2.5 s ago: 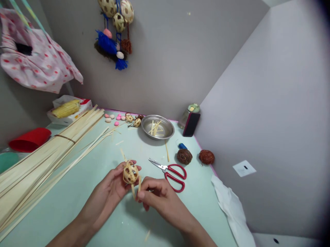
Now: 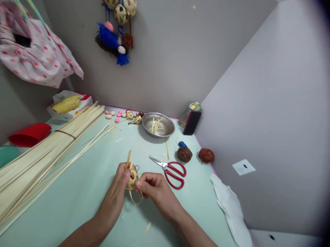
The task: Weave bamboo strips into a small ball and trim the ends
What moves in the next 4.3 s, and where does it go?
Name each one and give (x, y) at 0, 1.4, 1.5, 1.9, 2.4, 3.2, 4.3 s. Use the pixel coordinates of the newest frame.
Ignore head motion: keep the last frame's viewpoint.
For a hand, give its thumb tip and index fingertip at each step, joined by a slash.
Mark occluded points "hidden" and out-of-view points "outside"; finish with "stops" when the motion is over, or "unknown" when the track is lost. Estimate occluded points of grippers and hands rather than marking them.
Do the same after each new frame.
small woven bamboo ball: (132, 179) (144, 190) (143, 190) (136, 180) (140, 175) (144, 173) (140, 182)
left hand: (129, 167)/(133, 170) (148, 178)/(148, 188) (146, 177)/(148, 188) (147, 184)/(140, 172) (144, 181)/(142, 169) (81, 104)/(77, 96) (69, 100)/(67, 95)
right hand: (136, 182)/(139, 193) (155, 162)/(156, 166) (155, 162)/(156, 167) (144, 175)/(144, 174) (147, 174)/(145, 165) (148, 171)/(148, 164) (139, 183)/(142, 165)

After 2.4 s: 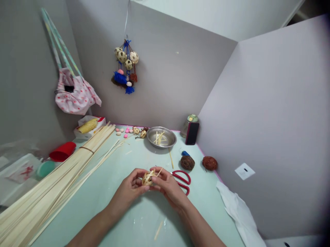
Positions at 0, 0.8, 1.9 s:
left hand: (151, 184)/(149, 175) (101, 125)/(98, 119) (90, 123)/(88, 119)
right hand: (153, 176)/(151, 171) (154, 174)/(153, 171) (146, 185)/(148, 171)

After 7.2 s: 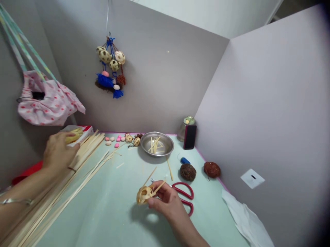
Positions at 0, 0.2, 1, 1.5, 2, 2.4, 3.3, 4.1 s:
small woven bamboo ball: (144, 196) (145, 195) (110, 195) (114, 196) (114, 196) (124, 210) (124, 214) (123, 208)
red-handled scissors: (179, 193) (179, 193) (168, 189) (148, 203) (145, 209) (140, 212) (140, 222) (149, 203)
left hand: (88, 143)/(84, 137) (125, 176)/(123, 165) (106, 194)/(111, 188) (109, 194)/(115, 184) (109, 197)/(115, 183) (121, 207)/(126, 196) (121, 205)/(129, 200) (123, 202)/(126, 192)
right hand: (147, 201)/(151, 191) (148, 196)/(152, 192) (179, 198)/(169, 188) (144, 230)/(143, 188) (141, 239)/(139, 200) (139, 240)/(134, 205) outside/(130, 212) (144, 212)/(144, 201)

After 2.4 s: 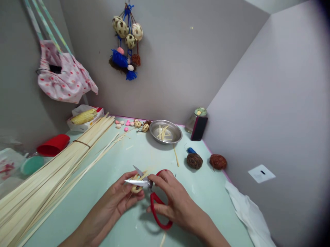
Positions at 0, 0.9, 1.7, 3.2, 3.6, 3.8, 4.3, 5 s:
small woven bamboo ball: (137, 184) (137, 187) (135, 183) (154, 182) (155, 182) (153, 182) (140, 188) (128, 182)
red-handled scissors: (152, 187) (154, 195) (161, 181) (166, 172) (167, 171) (166, 172) (157, 177) (149, 190)
right hand: (149, 210)/(146, 181) (147, 221)/(143, 186) (154, 188)/(154, 180) (159, 180)/(159, 165) (160, 179)/(159, 165) (158, 183)/(159, 165) (146, 198)/(153, 169) (142, 217)/(144, 185)

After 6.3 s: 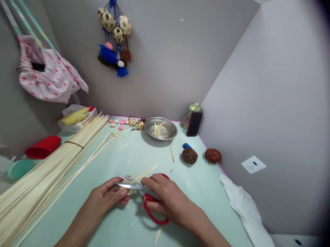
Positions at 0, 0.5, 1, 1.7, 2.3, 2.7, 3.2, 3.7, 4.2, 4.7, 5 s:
small woven bamboo ball: (125, 187) (129, 190) (122, 183) (119, 187) (115, 194) (116, 192) (120, 185) (119, 181) (117, 182) (124, 191) (124, 190)
red-handled scissors: (144, 190) (147, 192) (156, 174) (143, 190) (134, 198) (137, 195) (146, 182) (150, 180) (146, 188) (143, 191) (142, 193)
left hand: (128, 186)/(130, 178) (131, 188)/(134, 183) (116, 177)/(122, 172) (119, 178)/(128, 185) (122, 179)/(119, 200) (121, 181)/(119, 197) (117, 179)/(126, 187) (123, 180)/(119, 175) (123, 183)/(120, 172) (133, 196)/(134, 178) (133, 197)/(132, 180)
right hand: (148, 203)/(139, 186) (151, 204)/(142, 191) (155, 183)/(151, 170) (138, 218)/(138, 186) (129, 220)/(131, 193) (133, 216)/(134, 192) (143, 195)/(143, 178) (145, 193)/(148, 177) (143, 205)/(144, 186) (143, 210)/(141, 187) (143, 211)/(140, 190)

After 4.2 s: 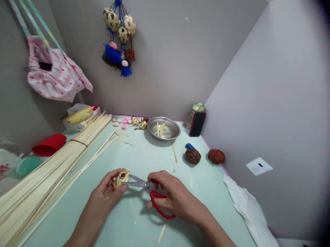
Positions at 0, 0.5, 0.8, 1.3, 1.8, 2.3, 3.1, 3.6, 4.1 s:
small woven bamboo ball: (121, 180) (128, 190) (128, 189) (128, 192) (128, 188) (124, 183) (128, 192) (125, 188) (125, 183)
red-handled scissors: (150, 187) (147, 190) (146, 192) (147, 192) (150, 188) (155, 180) (147, 190) (151, 189) (148, 186)
left hand: (127, 181)/(124, 171) (137, 195)/(137, 177) (137, 196)/(136, 179) (137, 194)/(137, 181) (134, 189)/(135, 179) (129, 184)/(131, 172) (136, 197)/(135, 183) (133, 191)/(132, 177) (127, 183)/(126, 176)
right hand: (147, 204)/(148, 185) (147, 209)/(145, 186) (147, 210)/(144, 189) (148, 208)/(144, 190) (150, 201)/(147, 190) (150, 197)/(149, 175) (142, 206)/(142, 185) (148, 200)/(144, 188) (141, 204)/(142, 179)

